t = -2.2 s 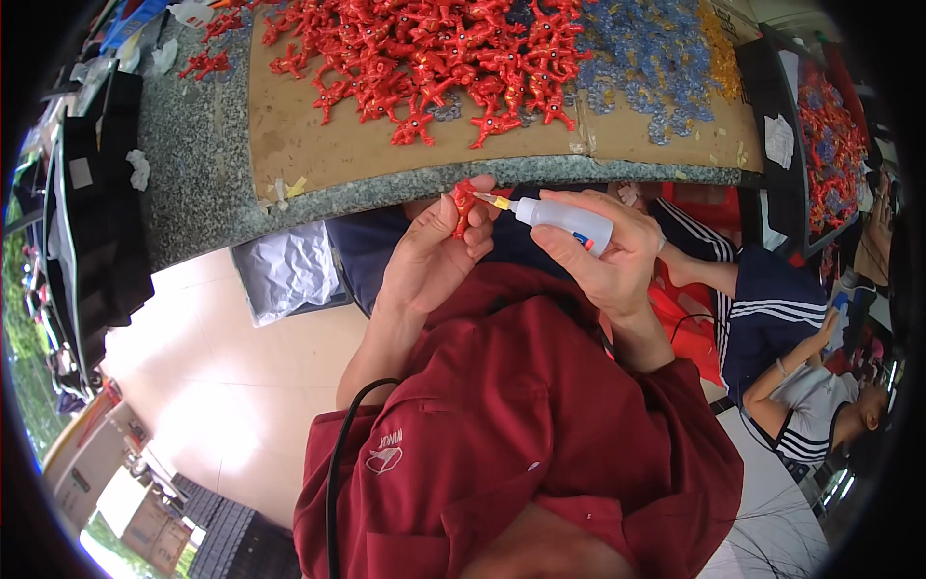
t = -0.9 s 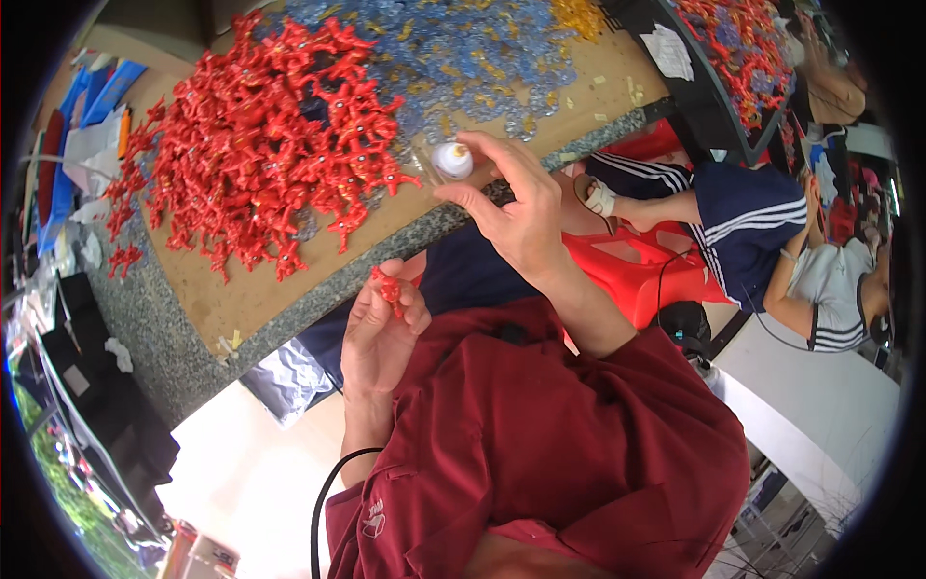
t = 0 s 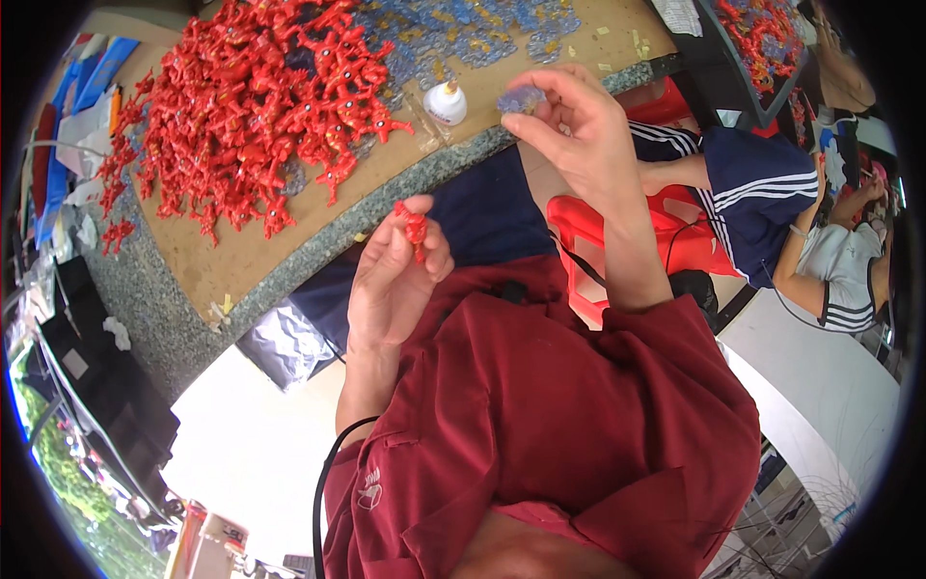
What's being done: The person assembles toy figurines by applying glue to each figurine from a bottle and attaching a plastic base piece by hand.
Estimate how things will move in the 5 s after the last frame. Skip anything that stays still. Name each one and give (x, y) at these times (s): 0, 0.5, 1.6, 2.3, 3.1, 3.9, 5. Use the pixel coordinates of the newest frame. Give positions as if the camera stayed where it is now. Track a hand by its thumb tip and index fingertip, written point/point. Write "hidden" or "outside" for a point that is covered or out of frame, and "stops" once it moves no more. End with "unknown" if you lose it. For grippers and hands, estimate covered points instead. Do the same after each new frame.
white glue bottle with yellow nozzle: (446, 104) (446, 104) (446, 104) (446, 104) (446, 104) (446, 104) (410, 191)
red toy figurine: (414, 230) (431, 224) (434, 234) (412, 258) (434, 272) (186, 267) (176, 268)
translucent blue plastic base: (521, 100) (456, 183) (469, 224) (451, 270) (468, 274) (199, 257) (190, 261)
red toy figurine: (208, 219) (208, 219) (208, 219) (208, 219) (208, 219) (208, 219) (377, 224)
left hand: (391, 233)/(425, 201) (417, 227)/(441, 205) (435, 237)/(434, 219) (413, 277)/(421, 237) (452, 276)/(449, 252) (204, 262)/(178, 249) (374, 241)/(376, 219)
right hand: (513, 123)/(520, 90) (475, 203)/(455, 158) (482, 220)/(469, 200) (452, 282)/(451, 249) (462, 285)/(463, 255) (500, 157)/(499, 132) (388, 222)/(386, 170)

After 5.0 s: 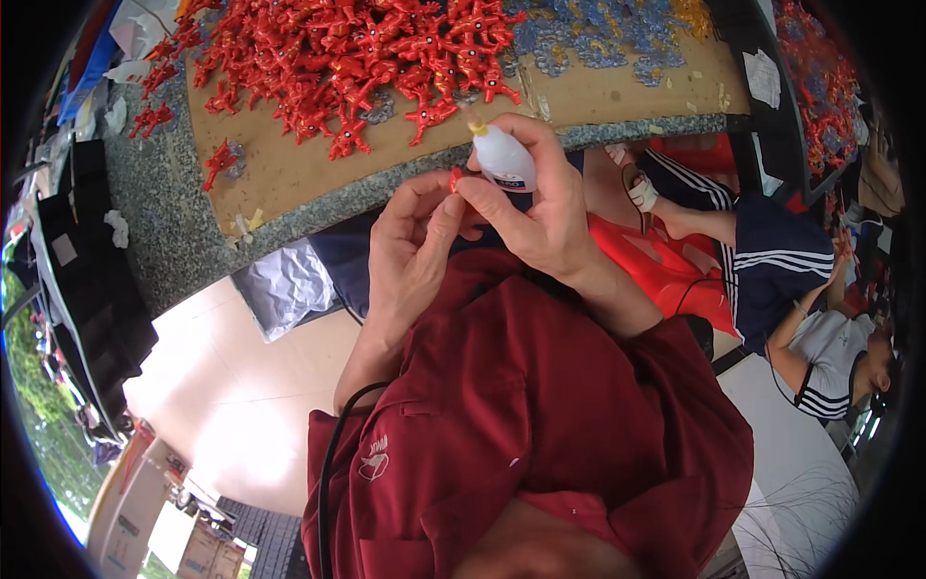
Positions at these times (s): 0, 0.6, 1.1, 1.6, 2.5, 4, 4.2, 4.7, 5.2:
white glue bottle with yellow nozzle: (505, 159) (545, 190) (548, 223) (557, 227) (617, 141) (587, 93) stops
red toy figurine: (457, 181) (434, 206) (440, 205) (447, 205) (452, 206) (526, 195) (527, 197) (528, 214) (529, 221)
translucent blue plastic base: hidden hidden hidden hidden hidden (555, 179) (561, 188) (562, 220) (555, 230)
left hand: (452, 197)/(456, 177) (407, 206)/(440, 177) (414, 203)/(447, 172) (423, 207)/(461, 169) (429, 208)/(462, 172) (501, 193)/(526, 175) (506, 201)/(524, 186) (521, 222)/(520, 203) (524, 224)/(524, 211)
right hand: (479, 181)/(490, 131) (523, 214)/(536, 155) (521, 237)/(534, 193) (530, 237)/(539, 199) (594, 149)/(610, 119) (565, 199)/(562, 170) (569, 202)/(562, 168) (566, 224)/(559, 199) (553, 239)/(547, 211)

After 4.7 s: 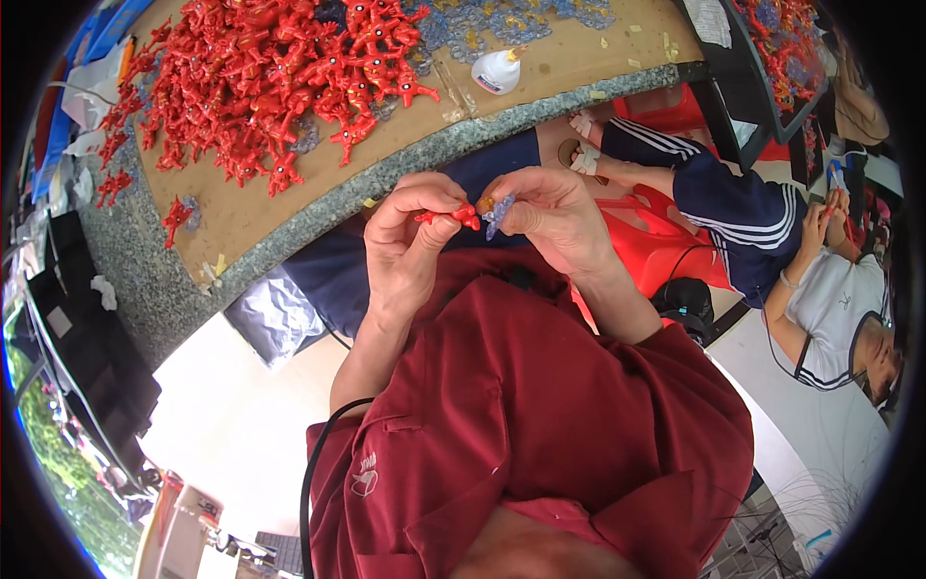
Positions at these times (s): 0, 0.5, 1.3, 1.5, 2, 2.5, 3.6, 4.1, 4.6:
white glue bottle with yellow nozzle: (496, 72) (496, 72) (496, 72) (496, 72) (496, 72) (496, 72) (496, 72) (518, 81) (464, 170)
red toy figurine: (454, 216) (458, 222) (454, 252) (458, 253) (387, 262) (131, 229) (111, 186) stops
translucent blue plastic base: (498, 213) (492, 225) (484, 265) (493, 262) (435, 266) (150, 224) (129, 186) stops
red toy figurine: (172, 156) (172, 156) (172, 156) (172, 156) (172, 156) (172, 156) (173, 145) (250, 213) (356, 213)
left hand: (456, 224)/(450, 204) (461, 225)/(457, 211) (468, 266)/(459, 252) (479, 262)/(469, 248) (400, 271)/(380, 240) (139, 213)/(125, 213) (170, 165)/(158, 134) (242, 228)/(237, 195) (348, 226)/(348, 193)
right hand: (507, 215)/(495, 191) (495, 234)/(483, 206) (483, 272)/(490, 243) (489, 267)/(496, 241) (475, 258)/(468, 216) (563, 129)/(554, 115) (562, 114)/(578, 75) (506, 104)/(518, 65) (445, 197)/(453, 137)

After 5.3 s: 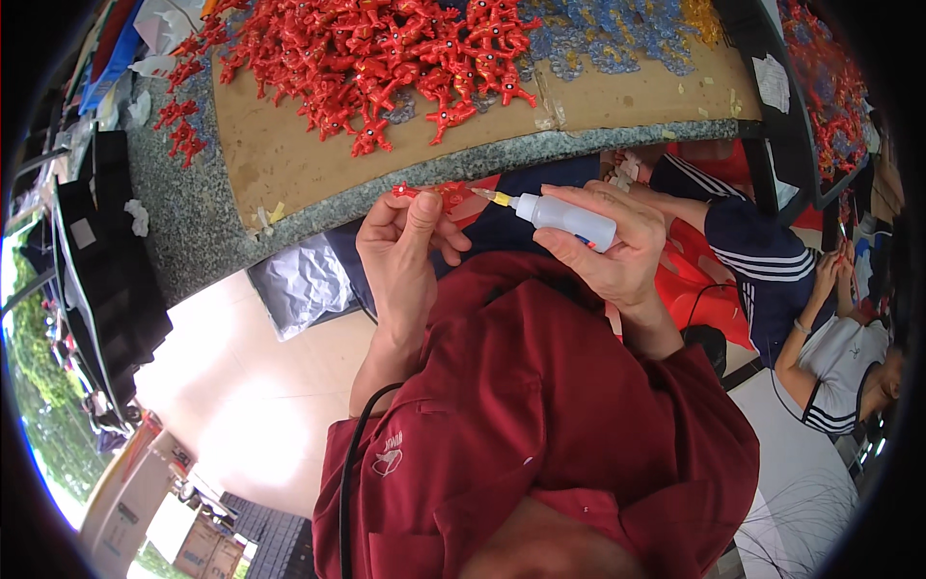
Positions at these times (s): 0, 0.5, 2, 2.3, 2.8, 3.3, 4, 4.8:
white glue bottle with yellow nozzle: (567, 220) (566, 223) (590, 94) stops
red toy figurine: (437, 194) (438, 194) (469, 191) (482, 194) (504, 196) (536, 193) (528, 204) (521, 225)
translucent blue plastic base: hidden hidden (623, 62) (630, 89) (632, 109) (589, 201) (558, 222) (549, 248)
left hand: (418, 191)/(434, 201) (426, 192)/(437, 199) (453, 201)/(454, 177) (470, 204)/(472, 176) (486, 205)/(493, 180) (514, 198)/(527, 174) (512, 210)/(516, 186) (516, 237)/(509, 221)
right hand: (537, 237)/(550, 188) (538, 240)/(549, 191) (624, 73)/(633, 59) (642, 102)/(649, 91) (635, 131)/(634, 98) (586, 208)/(574, 177) (557, 228)/(551, 198) (545, 256)/(554, 226)

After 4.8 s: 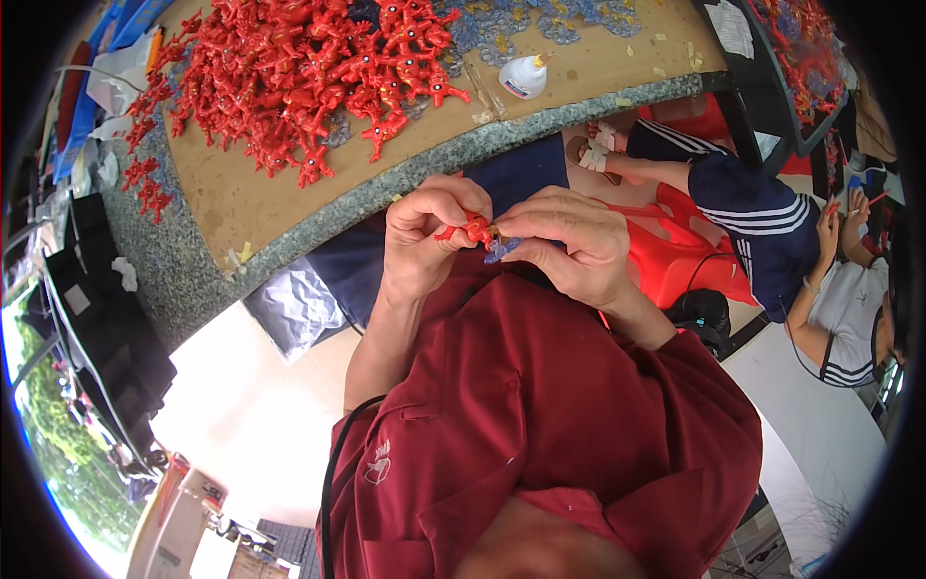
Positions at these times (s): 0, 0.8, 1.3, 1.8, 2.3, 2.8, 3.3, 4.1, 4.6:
white glue bottle with yellow nozzle: (522, 77) (522, 77) (522, 77) (522, 77) (522, 77) (554, 105) (533, 205) (511, 210) (514, 220)
red toy figurine: (469, 230) (484, 242) (469, 238) (160, 243) (155, 227) stops
translucent blue plastic base: (502, 249) (514, 261) (499, 254) (177, 236) (171, 217) stops
red toy figurine: (313, 166) (313, 166) (313, 166) (313, 166) (313, 166) (332, 190) (374, 199) (389, 197) (399, 196)
left hand: (470, 241)/(459, 225) (491, 253)/(485, 227) (473, 248)/(466, 223) (172, 228)/(159, 229) (252, 178)/(236, 173) (342, 192)/(314, 171) (353, 203)/(373, 181) unknown
right hand: (505, 255)/(506, 224) (513, 259)/(515, 234) (501, 254)/(498, 233) (558, 164)/(561, 140) (567, 109)/(582, 73) (539, 118)/(553, 75) (501, 228)/(507, 163) (489, 233)/(490, 177) (493, 244)/(495, 183)

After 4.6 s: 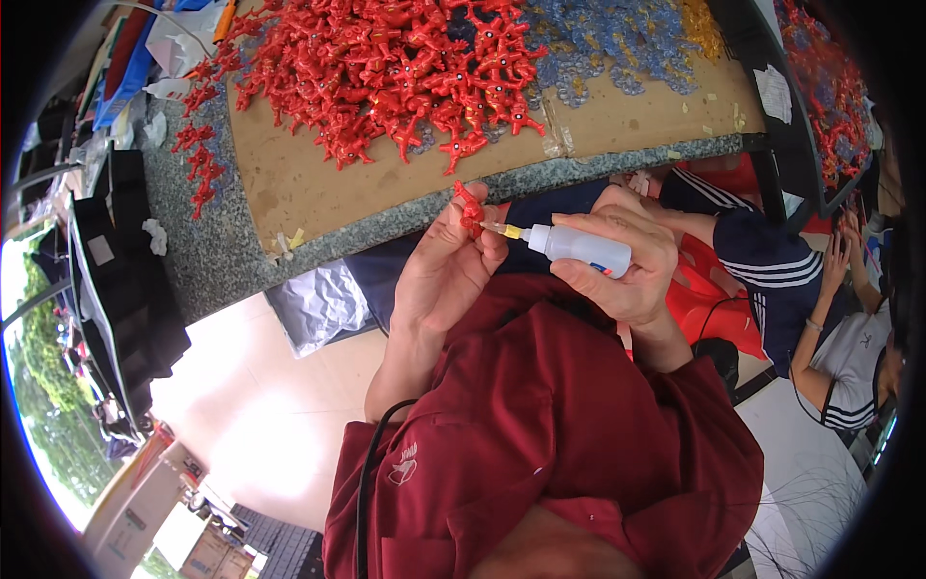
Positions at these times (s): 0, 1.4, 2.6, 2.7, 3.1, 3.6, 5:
white glue bottle with yellow nozzle: (579, 249) (593, 121) stops
red toy figurine: (470, 211) (502, 216) (548, 237) (550, 239) (553, 233) (559, 262) (539, 258)
translucent blue plastic base: hidden (633, 97) (575, 257) (577, 254) (577, 250) (579, 274) (569, 275)
left hand: (450, 212)/(479, 188) (483, 221)/(491, 198) (540, 246)/(529, 221) (541, 247)/(531, 223) (546, 243)/(535, 219) (547, 262)/(542, 254) (530, 259)/(535, 241)
right hand: (553, 268)/(563, 213) (641, 105)/(656, 101) (583, 253)/(581, 234) (585, 253)/(582, 232) (578, 257)/(583, 234) (571, 285)/(580, 254) (554, 280)/(563, 247)

